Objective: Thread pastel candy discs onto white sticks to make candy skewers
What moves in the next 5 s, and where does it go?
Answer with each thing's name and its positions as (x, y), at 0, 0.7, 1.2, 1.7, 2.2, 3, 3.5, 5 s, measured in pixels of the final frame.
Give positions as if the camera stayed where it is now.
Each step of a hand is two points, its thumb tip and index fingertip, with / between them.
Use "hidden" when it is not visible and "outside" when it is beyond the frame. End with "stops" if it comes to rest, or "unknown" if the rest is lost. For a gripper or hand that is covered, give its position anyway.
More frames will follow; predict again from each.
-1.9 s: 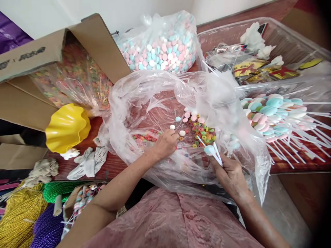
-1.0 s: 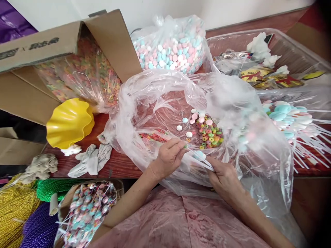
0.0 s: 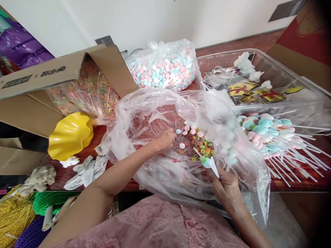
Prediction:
bunch of white sticks: (215, 168) (227, 170) (223, 168) (212, 165) (188, 172) (178, 173) (189, 177) (223, 173)
candy skewer with blue disc: (207, 163) (217, 163) (214, 162) (203, 159) (182, 162) (174, 163) (184, 167) (215, 168)
green candy ring: (203, 160) (213, 160) (210, 159) (198, 156) (177, 159) (172, 158) (180, 162) (213, 166)
pink candy disc: hidden hidden hidden (180, 138) (160, 149) (167, 150) (173, 157) (210, 162)
left hand: (173, 141)/(176, 143) (185, 136)/(188, 135) (185, 137)/(188, 139) (184, 139)/(185, 133) (163, 152)/(162, 146) (167, 156)/(169, 149) (172, 162)/(175, 154) (193, 165)/(193, 163)
right hand: (209, 170)/(212, 183) (217, 172)/(221, 185) (214, 170)/(217, 182) (205, 168)/(207, 179) (190, 174)/(181, 171) (183, 175)/(174, 174) (197, 183)/(182, 167) (217, 178)/(221, 188)

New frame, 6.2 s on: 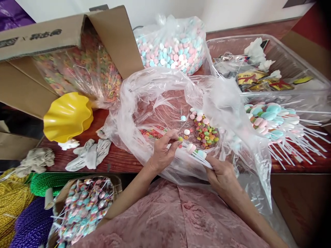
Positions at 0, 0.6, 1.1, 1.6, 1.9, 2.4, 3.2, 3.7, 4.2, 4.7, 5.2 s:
bunch of white sticks: (205, 163) (200, 161) (201, 160) (198, 154) (203, 158) (203, 158) (233, 154) (230, 157) (219, 158) (200, 160) (195, 163)
candy skewer with blue disc: (201, 154) (198, 153) (198, 151) (195, 145) (197, 148) (201, 150) (225, 147) (223, 149) (209, 149) (193, 150) (190, 151)
green candy ring: (195, 152) (194, 151) (192, 149) (190, 143) (191, 145) (196, 148) (221, 144) (219, 146) (205, 146) (189, 147) (185, 147)
pink candy disc: (191, 148) (190, 147) (188, 145) (186, 140) (187, 142) (193, 146) (217, 139) (215, 142) (201, 141) (185, 144) (181, 143)
yellow-green candy ring: (180, 139) (181, 140) (181, 137) (182, 136) (184, 138) (190, 143) (213, 135) (211, 138) (196, 138) (180, 141) (177, 139)
blue candy disc: (183, 118) (183, 118) (183, 118) (183, 118) (183, 118) (183, 118) (192, 116) (191, 119) (185, 125) (170, 131) (173, 132)
left hand: (181, 143)/(178, 131) (179, 144)/(182, 137) (180, 139)/(181, 130) (180, 134)/(178, 126) (185, 137)/(186, 136) (194, 143)/(193, 146) (189, 116)/(191, 118) (191, 121)/(192, 122) (190, 128)/(187, 123) (173, 134)/(168, 127) (174, 135)/(175, 132)
right hand: (209, 165)/(198, 159) (208, 163)/(197, 158) (206, 162)/(193, 153) (203, 155)/(190, 150) (207, 159)/(194, 149) (210, 159)/(197, 154) (227, 155)/(226, 163) (225, 158)/(222, 165) (214, 159)/(214, 167) (205, 163)/(191, 154) (201, 165)/(186, 156)

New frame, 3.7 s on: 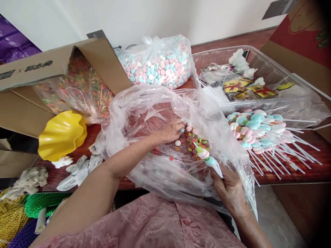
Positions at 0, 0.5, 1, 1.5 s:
bunch of white sticks: (218, 170) (205, 172) (187, 175) (181, 179)
candy skewer with blue disc: (211, 161) (196, 163) (181, 165) (174, 167)
green candy ring: (207, 158) (192, 160) (177, 162) (172, 162)
pink candy disc: (203, 154) (188, 155) (172, 158) (168, 158)
yellow-green candy ring: (199, 149) (184, 151) (168, 155) (164, 154)
blue candy disc: (182, 130) (167, 141) (153, 147) (156, 148)
left hand: (182, 132)/(183, 132) (171, 145)/(171, 138) (157, 151)/(153, 143) (159, 151)/(159, 148)
right hand: (214, 171)/(212, 179) (201, 173)/(201, 182) (192, 178)/(178, 169) (187, 181)/(172, 171)

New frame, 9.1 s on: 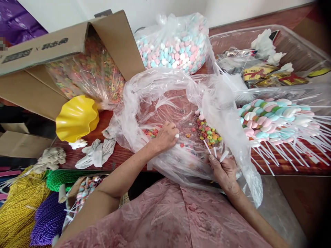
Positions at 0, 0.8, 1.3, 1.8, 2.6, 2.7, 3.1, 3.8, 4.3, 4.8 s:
bunch of white sticks: (211, 151) (199, 157) (199, 155) (199, 151) (250, 142) (248, 145) (242, 149) (238, 150) (228, 151) (214, 152)
white candy disc: (177, 136) (175, 142) (177, 138) (184, 134) (238, 135) (235, 139) (229, 143) (226, 144) (216, 146) (204, 147)
left hand: (176, 137)/(177, 138) (180, 149)/(175, 139) (177, 142)/(178, 141) (189, 139)/(187, 131) (206, 142)/(211, 139) (206, 139)/(208, 140) (203, 135)/(204, 137) (197, 143)/(201, 143) (189, 137)/(194, 137) (201, 143)/(195, 136)
right hand: (209, 158)/(205, 163) (200, 162)/(193, 160) (193, 161)/(189, 165) (197, 158)/(193, 165) (242, 148)/(240, 158) (240, 151)/(234, 157) (233, 155)/(227, 158) (231, 156)/(229, 164) (224, 158)/(223, 167) (212, 157)/(208, 161)

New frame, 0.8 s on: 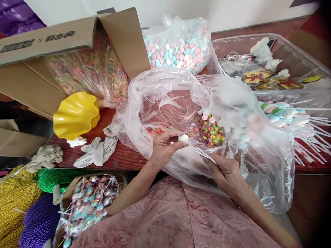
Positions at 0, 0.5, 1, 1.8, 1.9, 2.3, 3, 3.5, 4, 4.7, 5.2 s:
bunch of white sticks: (206, 155) (206, 152) (206, 149) (254, 141) (253, 144) (247, 148) (243, 149) (233, 150) (219, 151) (215, 151) (222, 148)
white candy disc: (183, 139) (185, 136) (192, 131) (243, 134) (240, 138) (234, 141) (231, 143) (221, 145) (209, 145) (205, 145) (212, 147)
yellow candy ring: hidden hidden hidden hidden hidden hidden hidden (195, 133) (203, 134) (199, 136) (210, 140)
left hand: (189, 146)/(183, 136) (185, 139)/(186, 138) (197, 137)/(195, 128) (209, 141)/(215, 139) (210, 139)/(211, 140) (207, 134)/(209, 136) (201, 142)/(204, 142) (194, 136)/(199, 136) (208, 141)/(201, 134) (203, 138)/(201, 134) (215, 144)/(213, 142)
right hand: (207, 160)/(199, 158) (200, 158)/(196, 163) (204, 155)/(200, 162) (247, 146)/(245, 156) (245, 150)/(239, 156) (238, 153)/(232, 156) (236, 154)/(234, 162) (229, 156)/(228, 165) (218, 155)/(213, 159) (214, 155)/(211, 163) (215, 153)/(215, 162)

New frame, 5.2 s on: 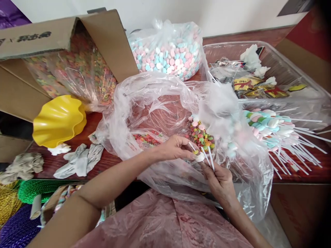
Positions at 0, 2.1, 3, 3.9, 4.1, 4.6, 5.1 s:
bunch of white sticks: (209, 158) (215, 162) (212, 162) (196, 164) (194, 164) (188, 160) (189, 159)
white candy disc: (200, 157) (206, 158) (203, 158) (188, 157) (187, 157) (180, 155) (181, 155)
yellow candy ring: (196, 152) (202, 153) (199, 154) (183, 153) (182, 153) (176, 150) (178, 151)
pink candy disc: hidden (184, 131) (183, 135) (172, 143) (172, 142) (171, 143) (174, 146)
left hand: (199, 157)/(199, 153) (183, 130)/(187, 129) (184, 138)/(182, 141) (176, 147)/(172, 138) (175, 146)/(173, 140) (171, 147)/(173, 144) (174, 152)/(177, 142)
right hand: (202, 165)/(202, 173) (209, 169)/(205, 170) (207, 169)/(206, 177) (194, 168)/(192, 174) (193, 169)/(188, 169) (185, 167)/(186, 176) (184, 166)/(181, 171)

